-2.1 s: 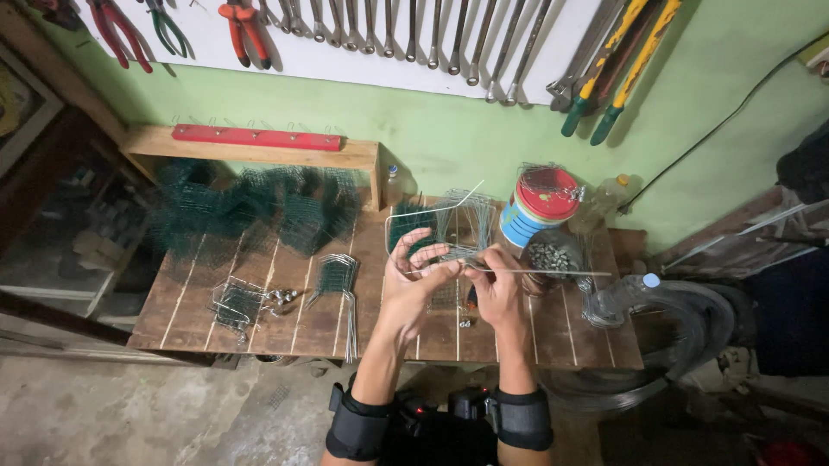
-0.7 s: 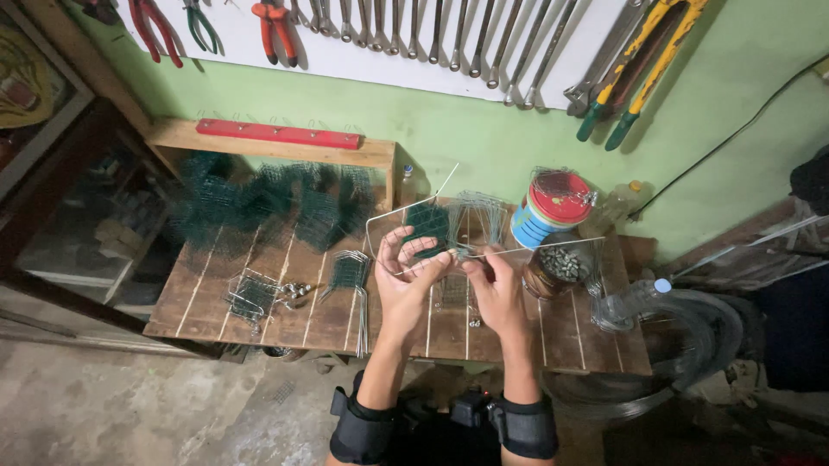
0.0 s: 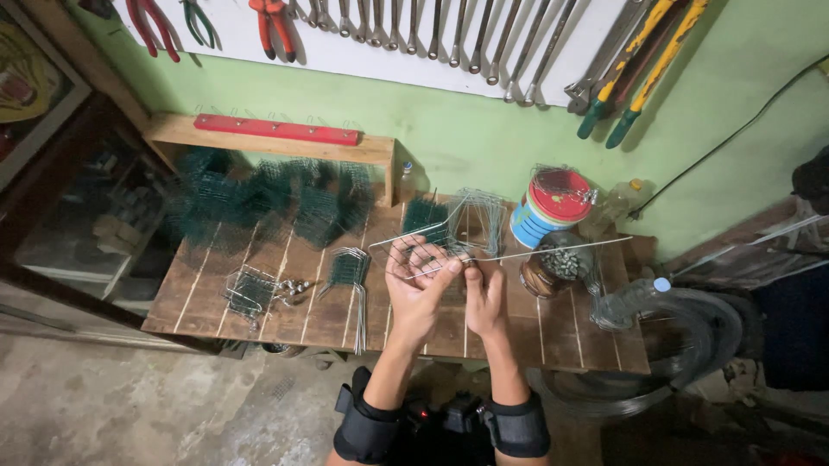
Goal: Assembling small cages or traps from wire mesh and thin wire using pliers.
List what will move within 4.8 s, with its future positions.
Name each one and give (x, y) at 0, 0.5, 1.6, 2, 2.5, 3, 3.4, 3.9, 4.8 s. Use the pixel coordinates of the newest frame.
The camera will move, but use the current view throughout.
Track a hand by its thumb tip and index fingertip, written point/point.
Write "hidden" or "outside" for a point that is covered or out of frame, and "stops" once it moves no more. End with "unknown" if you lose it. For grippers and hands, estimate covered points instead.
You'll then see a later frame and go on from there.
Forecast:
bent wire frame with mesh panel: (422, 249) (422, 251) (419, 236) (439, 241) (447, 246) (447, 240) (440, 237) stops
small red-handled pliers: (475, 268) (473, 260) (476, 263) (489, 272) (491, 278) (494, 277) (491, 273) (494, 271) (501, 274)
left hand: (454, 264)/(427, 240) (452, 260)/(430, 249) (446, 258)/(416, 227) (453, 266)/(428, 225) (452, 267)/(435, 229) (459, 265)/(437, 220) (458, 267)/(430, 218) (463, 268)/(432, 219) (464, 262)/(440, 228)
right hand: (469, 266)/(458, 268) (467, 260)/(458, 258) (464, 265)/(470, 261) (475, 273)/(479, 252) (474, 283)/(482, 258) (473, 274)/(491, 267) (473, 269)/(487, 269) (475, 271)/(493, 270) (477, 273)/(484, 263)

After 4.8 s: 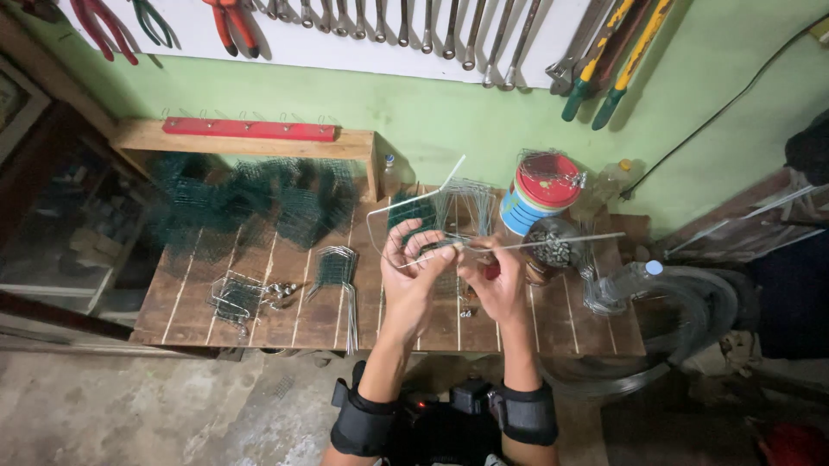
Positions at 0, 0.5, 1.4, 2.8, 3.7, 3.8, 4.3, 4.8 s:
bent wire frame with mesh panel: (414, 230) (428, 232) (461, 218) (453, 218) (478, 242) (478, 242) (469, 230) (453, 216)
small red-handled pliers: (486, 263) (499, 257) (523, 254) (504, 257) (486, 268) (486, 268) (480, 260) (470, 261)
left hand: (446, 254)/(420, 221) (457, 253)/(438, 227) (440, 246)/(437, 232) (445, 257)/(439, 226) (453, 268)/(459, 241) (455, 269)/(461, 242) (452, 263)/(452, 232) (445, 258)/(440, 229)
right hand: (461, 264)/(468, 253) (481, 248)/(475, 247) (504, 241)/(502, 249) (490, 252)/(490, 245) (461, 273)/(481, 248) (460, 274)/(482, 247) (460, 267)/(479, 257) (455, 256)/(451, 247)

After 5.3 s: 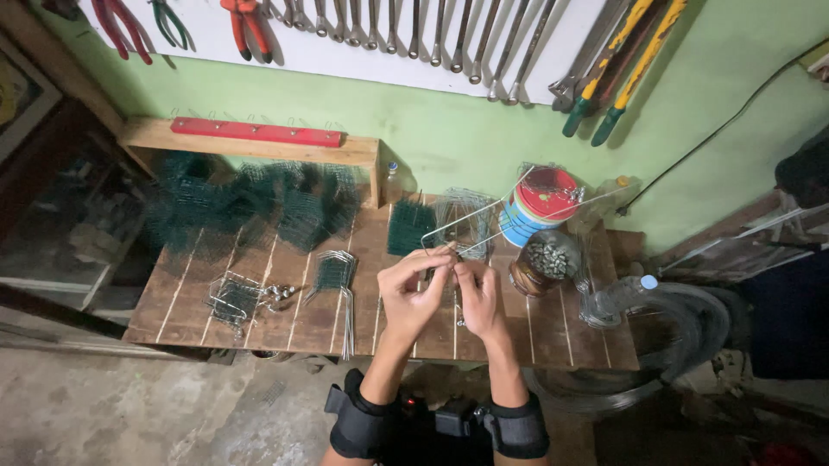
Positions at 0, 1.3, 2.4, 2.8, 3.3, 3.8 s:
bent wire frame with mesh panel: (464, 236) (479, 246) (471, 241) stops
small red-handled pliers: (469, 268) (481, 275) (479, 283) (479, 284) (478, 275) (518, 281)
left hand: (447, 264)/(449, 258) (443, 268)/(452, 248) (453, 280)/(453, 251) (454, 281)/(454, 254) (451, 274)/(451, 248) (449, 272)/(443, 241)
right hand: (458, 266)/(454, 280) (463, 279)/(471, 255) (465, 280)/(467, 268) (469, 280)/(461, 266) (456, 273)/(459, 261) (492, 281)/(498, 276)

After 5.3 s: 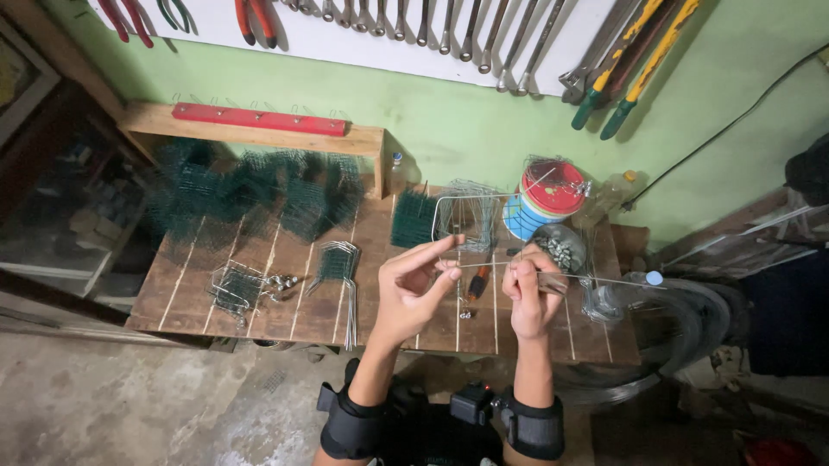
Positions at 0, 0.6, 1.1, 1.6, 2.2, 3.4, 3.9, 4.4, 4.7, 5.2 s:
bent wire frame with mesh panel: (474, 232) (472, 231) (456, 232) (451, 234) (445, 230) (437, 222) (438, 225) (451, 236) (458, 245) (438, 227)
small red-handled pliers: (544, 281) (540, 286) (526, 280) (519, 282) (508, 269) (471, 262) stops
left hand: (456, 271)/(452, 235) (463, 279)/(458, 241) (468, 279)/(466, 239) (461, 273)/(459, 244) (450, 258)/(453, 236) (450, 254)/(449, 227) (452, 254)/(450, 228) (444, 260)/(458, 242) (445, 265)/(459, 254) (451, 255)/(449, 232)
right hand: (523, 266)/(515, 271) (520, 267)/(512, 272) (505, 265)/(496, 270) (498, 269)/(492, 269) (488, 259)/(479, 264) (464, 256)/(450, 256) (462, 257)/(451, 251) (464, 257)/(455, 259) (465, 260)/(455, 274) (465, 260)/(459, 256)

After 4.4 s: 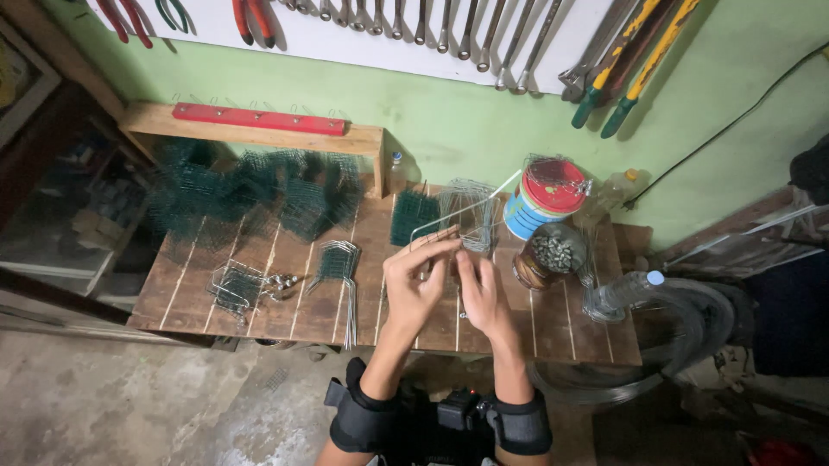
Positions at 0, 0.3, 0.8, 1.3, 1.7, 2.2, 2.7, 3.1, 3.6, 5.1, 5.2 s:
bent wire frame with mesh panel: (448, 233) (456, 242) (435, 224) (461, 236) (467, 241) (458, 232) (450, 230) (446, 232) (437, 246) (456, 258) (454, 258)
small red-handled pliers: (471, 261) (472, 261) (472, 262) (488, 270) (491, 274) (485, 267) (481, 268) (479, 268) (470, 271) (485, 286) (485, 286)
left hand: (441, 257)/(455, 239) (442, 262)/(456, 251) (448, 252)/(446, 229) (455, 259)/(460, 230) (461, 266)/(467, 233) (461, 265)/(458, 228) (458, 263)/(454, 230) (456, 264)/(449, 230) (447, 266)/(447, 254) (447, 277)/(457, 247) (446, 278)/(457, 248)
right hand: (462, 254)/(453, 257) (463, 257)/(453, 272) (463, 257)/(457, 254) (465, 269)/(472, 248) (467, 273)/(476, 248) (465, 271)/(478, 257) (465, 265)/(467, 256) (463, 267)/(462, 256) (458, 268)/(446, 262) (457, 298)/(465, 260) (456, 300)/(463, 260)

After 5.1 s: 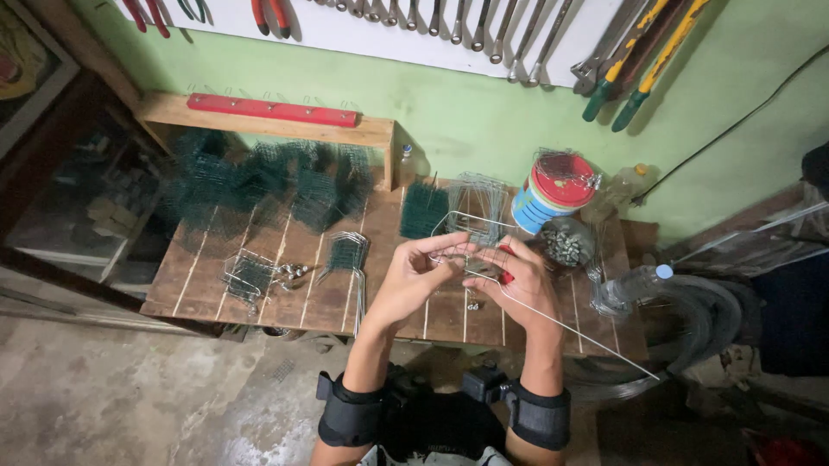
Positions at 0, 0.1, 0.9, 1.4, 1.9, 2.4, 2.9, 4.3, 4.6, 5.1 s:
bent wire frame with mesh panel: (466, 246) (465, 246) (469, 234) (467, 228) (472, 233) (473, 231) (472, 228) (470, 224) (467, 223) (472, 227)
left hand: (458, 264)/(468, 235) (457, 265)/(468, 236) (468, 261)/(471, 226) (472, 257)/(476, 238) (469, 255)/(475, 226) (472, 257)/(477, 226) (473, 255)/(475, 223) (471, 251)/(475, 220) (471, 251)/(472, 221) (478, 254)/(482, 230)
right hand: (466, 286)/(475, 248) (466, 288)/(473, 248) (467, 277)/(490, 257) (474, 264)/(485, 253) (474, 275)/(490, 251) (472, 274)/(495, 253) (472, 268)/(498, 260) (471, 263)/(494, 252) (469, 261)/(486, 242) (479, 262)/(488, 238)

